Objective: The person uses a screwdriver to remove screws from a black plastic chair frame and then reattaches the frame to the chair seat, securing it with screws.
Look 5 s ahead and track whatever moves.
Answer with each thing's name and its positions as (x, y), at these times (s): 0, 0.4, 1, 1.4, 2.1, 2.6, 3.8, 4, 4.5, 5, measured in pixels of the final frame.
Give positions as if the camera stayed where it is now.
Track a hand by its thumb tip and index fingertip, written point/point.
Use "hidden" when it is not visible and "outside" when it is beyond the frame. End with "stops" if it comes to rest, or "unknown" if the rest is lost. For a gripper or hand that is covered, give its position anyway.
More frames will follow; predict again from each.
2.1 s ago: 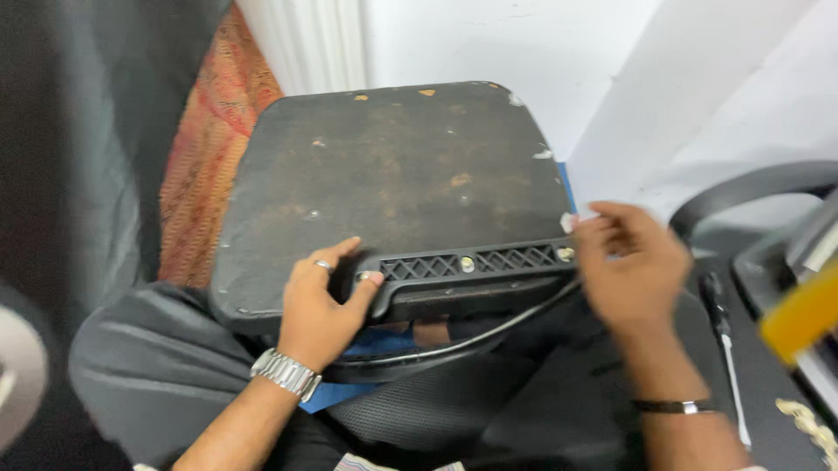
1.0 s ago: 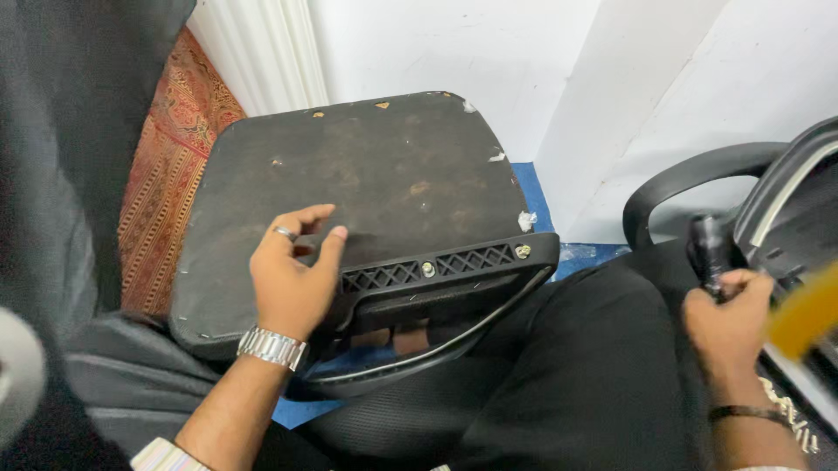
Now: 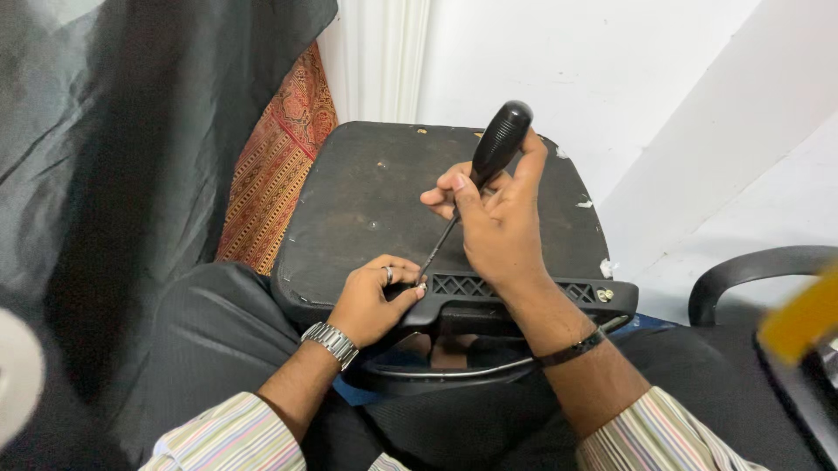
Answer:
black-handled screwdriver: (469, 196) (459, 202) (456, 197) (445, 199) (447, 199) (432, 199) (433, 207) (436, 208) (415, 209) (420, 205)
left hand: (420, 293)/(420, 280) (414, 291)/(421, 279) (415, 291)/(423, 280) (416, 290)/(421, 282) (415, 290)/(421, 280) (437, 249)/(429, 229) (427, 245)/(421, 203) (422, 286)/(424, 268) (425, 282)/(425, 271) (425, 281)/(426, 262)
right hand: (460, 177)/(505, 125) (453, 176)/(481, 112) (445, 180)/(458, 109) (435, 178)/(448, 112) (441, 179)/(450, 111) (415, 189)/(448, 94) (413, 173)/(433, 104) (411, 182)/(422, 109) (401, 186)/(401, 102) (403, 194)/(412, 107)

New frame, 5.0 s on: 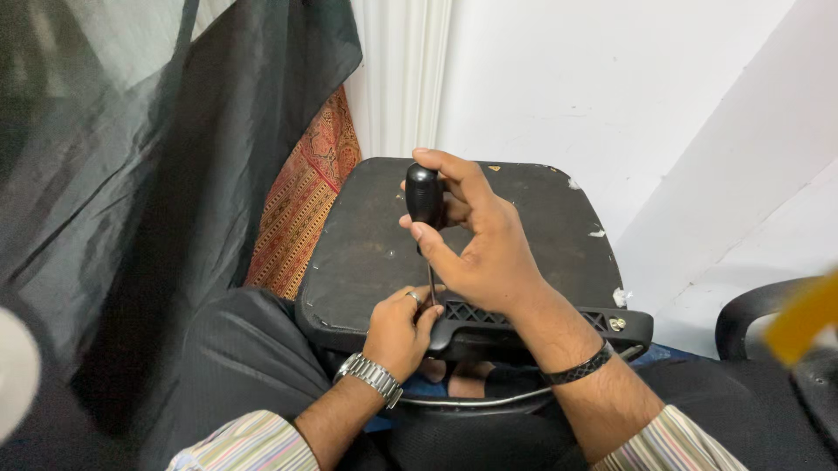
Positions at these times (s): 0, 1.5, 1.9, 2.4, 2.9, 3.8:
black-handled screwdriver: (427, 238) (421, 247) (413, 241) (408, 243) (413, 231) (410, 238)
left hand: (439, 308)/(441, 290) (438, 299)/(440, 280) (433, 307)/(434, 285) (436, 316)/(431, 307) (437, 306)/(433, 299) (436, 311)/(430, 297)
right hand: (416, 227)/(423, 152) (391, 218)/(411, 164) (389, 213)/(408, 159) (372, 224)/(392, 166) (391, 192)/(415, 155) (408, 197)/(403, 164)

